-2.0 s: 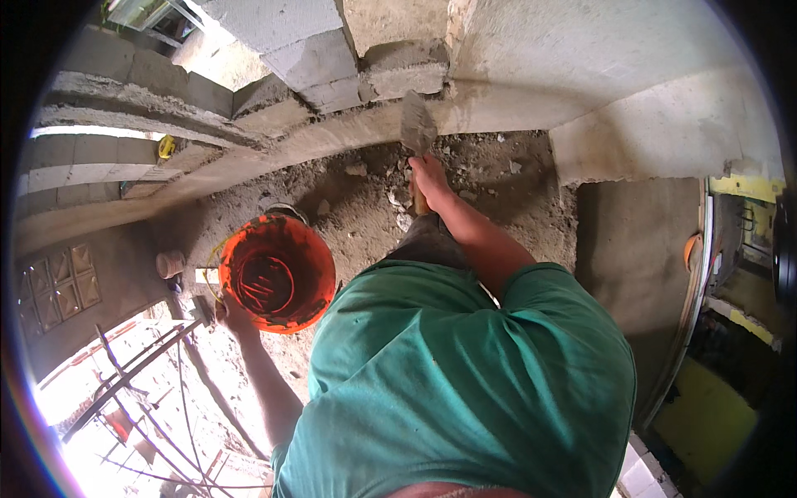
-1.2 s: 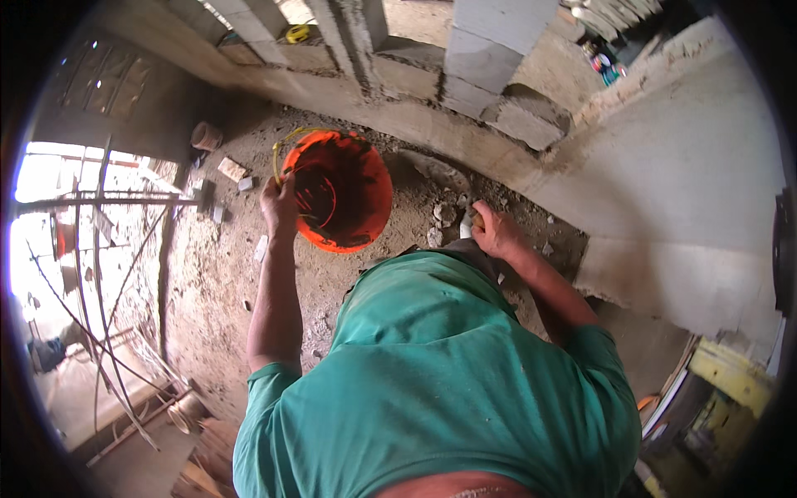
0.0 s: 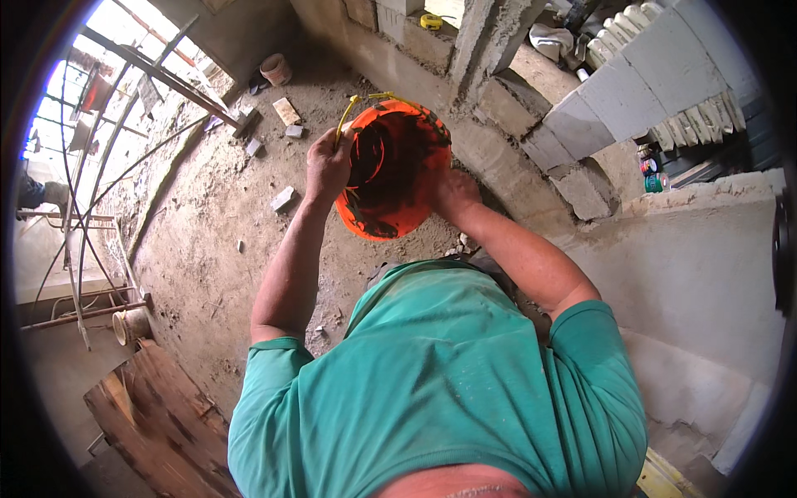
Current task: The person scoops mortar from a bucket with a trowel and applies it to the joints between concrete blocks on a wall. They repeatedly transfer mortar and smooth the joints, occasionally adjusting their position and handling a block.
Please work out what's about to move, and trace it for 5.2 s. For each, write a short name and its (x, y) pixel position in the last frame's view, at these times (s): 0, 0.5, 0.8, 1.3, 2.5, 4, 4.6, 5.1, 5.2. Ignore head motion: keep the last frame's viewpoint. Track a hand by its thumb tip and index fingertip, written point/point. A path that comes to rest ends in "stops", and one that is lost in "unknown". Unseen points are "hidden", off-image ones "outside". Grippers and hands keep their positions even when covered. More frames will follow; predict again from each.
orange bucket with yellow handle: (391, 168) (369, 156) (370, 128) (370, 88) (316, 113) (329, 108) (330, 109) (339, 71) (340, 65)
trowel with wooden handle: (421, 172) (394, 166) (376, 166) (368, 114) (492, 88) (494, 85) (503, 90) (462, 101) (434, 95)
left hand: (351, 133)/(353, 143) (333, 131)/(331, 143) (352, 112)/(340, 126) (327, 66)/(327, 78) (279, 90)/(283, 98) (294, 85)/(299, 91) (293, 87)/(297, 97) (310, 50)/(313, 59) (312, 41)/(314, 52)
right hand: (435, 187)/(435, 174) (408, 172)/(408, 159) (387, 171)/(381, 160) (375, 122)/(373, 128) (478, 86)/(485, 91) (486, 81)/(491, 88) (494, 87)/(495, 92) (449, 113)/(461, 102) (427, 111)/(437, 95)

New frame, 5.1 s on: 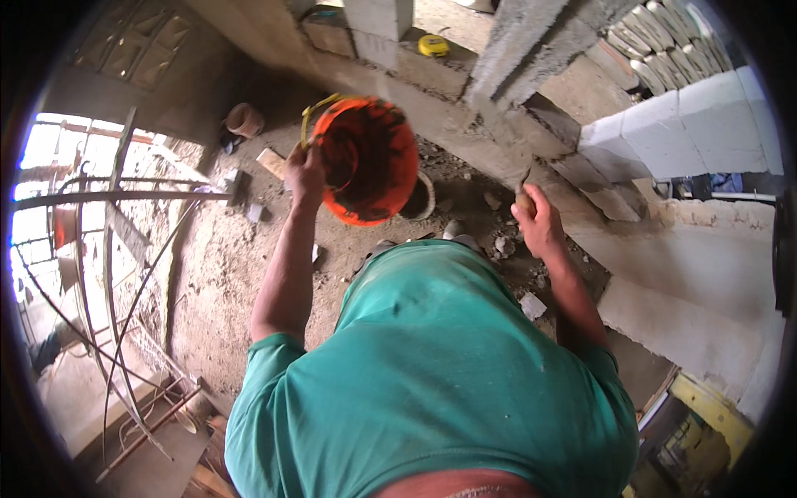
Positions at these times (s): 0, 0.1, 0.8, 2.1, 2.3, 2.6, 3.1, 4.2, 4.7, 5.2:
orange bucket with yellow handle: (362, 161) (364, 156) (369, 168) (294, 168) (290, 159) (286, 142) (275, 138) (283, 137) (283, 136) (277, 144)
trowel with wooden handle: (524, 184) (498, 190) (394, 179) (566, 174) (573, 156) (575, 152) (562, 138) (575, 146) (568, 148) (576, 153)
left hand: (315, 141)/(322, 151) (315, 133)/(322, 144) (331, 134)/(332, 120) (245, 150)/(245, 156) (239, 139)/(244, 152) (232, 124)/(237, 135) (229, 119)/(230, 129) (232, 118)/(236, 128) (234, 116)/(239, 130) (227, 128)/(230, 143)
right hand: (515, 204)/(522, 184) (496, 213)/(502, 189) (396, 189)/(402, 193) (542, 194)/(555, 186) (548, 173)/(567, 168) (547, 164)/(560, 163) (536, 153)/(550, 150) (555, 154)/(562, 154) (551, 160)/(557, 161) (562, 164)/(568, 165)

